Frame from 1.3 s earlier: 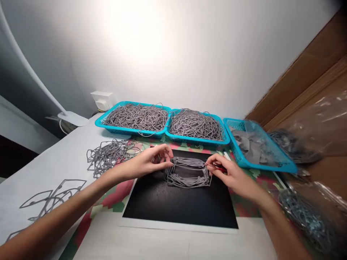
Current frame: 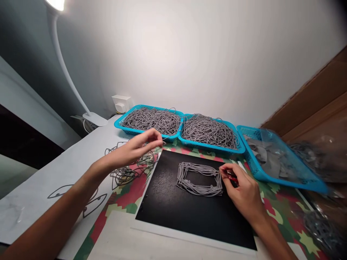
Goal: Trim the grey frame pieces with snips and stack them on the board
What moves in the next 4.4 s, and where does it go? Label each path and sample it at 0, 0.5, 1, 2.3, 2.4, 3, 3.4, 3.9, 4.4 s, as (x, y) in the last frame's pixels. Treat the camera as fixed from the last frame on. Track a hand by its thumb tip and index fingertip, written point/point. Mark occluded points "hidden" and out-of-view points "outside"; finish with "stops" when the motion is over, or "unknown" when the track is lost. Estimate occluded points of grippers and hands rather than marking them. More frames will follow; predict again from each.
red-handled snips: (231, 176) (230, 178) (217, 218) (220, 212) (223, 210) (229, 208) (233, 204) (226, 196) (228, 183)
thin grey frame piece: hidden hidden (186, 213) (186, 212) (186, 212) (185, 206) (186, 206) (189, 202) (195, 188)
left hand: (162, 143)/(161, 146) (199, 217)/(199, 222) (171, 187)/(163, 185) (166, 194)/(162, 195) (167, 194)/(162, 194) (169, 195)/(166, 192) (167, 196)/(166, 196) (169, 190)/(166, 190) (177, 176)/(169, 180)
right hand: (224, 173)/(220, 171) (224, 175)/(220, 174) (204, 203)/(204, 207) (210, 204)/(212, 211) (214, 203)/(216, 211) (212, 202)/(209, 202) (213, 198)/(210, 193) (215, 187)/(209, 186) (219, 179)/(216, 175)

